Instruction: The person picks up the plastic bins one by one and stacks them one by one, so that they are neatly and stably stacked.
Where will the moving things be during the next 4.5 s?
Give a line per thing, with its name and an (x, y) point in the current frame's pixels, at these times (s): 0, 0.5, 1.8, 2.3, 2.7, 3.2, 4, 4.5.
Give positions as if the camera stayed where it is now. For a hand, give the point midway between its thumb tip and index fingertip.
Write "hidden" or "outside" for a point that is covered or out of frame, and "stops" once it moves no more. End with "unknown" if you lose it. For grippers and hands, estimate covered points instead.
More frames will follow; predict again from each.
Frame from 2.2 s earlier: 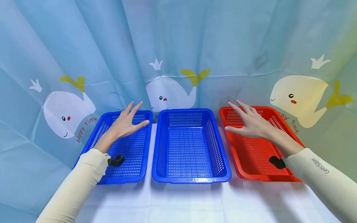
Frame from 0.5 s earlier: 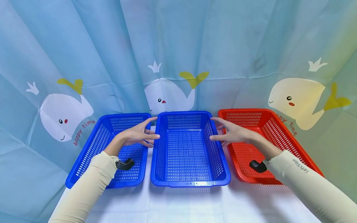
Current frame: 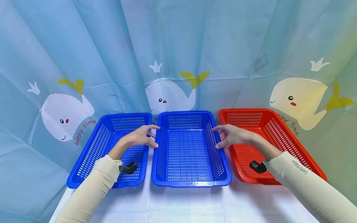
blue plastic basket: (189, 151) (188, 151) (189, 145) (189, 141) (190, 141) (186, 138) (167, 134) (152, 132)
left hand: (166, 137) (166, 140) (165, 133) (163, 129) (163, 129) (158, 126) (137, 123) (124, 120)
right hand: (221, 138) (222, 141) (226, 133) (228, 129) (229, 128) (225, 124) (206, 116) (193, 114)

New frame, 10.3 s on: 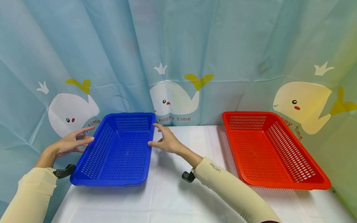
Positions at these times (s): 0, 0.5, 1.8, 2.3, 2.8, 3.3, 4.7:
blue plastic basket: (119, 149) (119, 149) (119, 149) (119, 150) (120, 150) (126, 151) (167, 151)
blue plastic basket: (119, 152) (119, 152) (119, 152) (119, 152) (120, 153) (126, 154) (166, 153)
left hand: (99, 134) (99, 135) (101, 138) (100, 139) (101, 139) (106, 140) (145, 139)
right hand: (158, 133) (157, 134) (156, 138) (155, 139) (157, 140) (163, 140) (202, 140)

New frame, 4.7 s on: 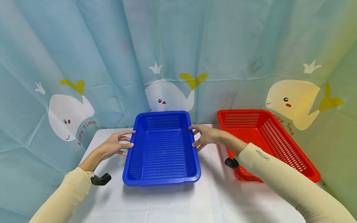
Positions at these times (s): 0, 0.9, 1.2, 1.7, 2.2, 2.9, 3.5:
blue plastic basket: (163, 149) (184, 147) stops
blue plastic basket: (163, 152) (184, 149) (183, 149) (183, 149) hidden hidden hidden
left hand: (141, 138) (162, 135) (161, 135) (161, 129) (158, 108) (157, 99) (179, 98)
right hand: (197, 138) (218, 136) (218, 136) (221, 131) (223, 112) (227, 105) (245, 102)

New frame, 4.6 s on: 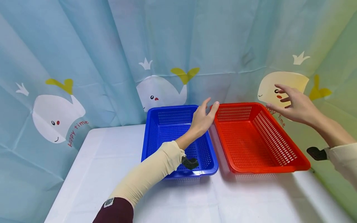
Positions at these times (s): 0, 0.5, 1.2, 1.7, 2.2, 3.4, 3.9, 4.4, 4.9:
red plastic basket: (254, 138) (254, 138) (254, 138) (254, 138) (255, 138) (256, 136) (258, 132) (257, 128) (257, 128)
left hand: (221, 100) (228, 103) (231, 121) (231, 127) (231, 129) (232, 127) (231, 121) (229, 116) (228, 116)
right hand: (278, 95) (281, 99) (284, 117) (281, 123) (282, 124) (283, 124) (289, 119) (293, 113) (292, 113)

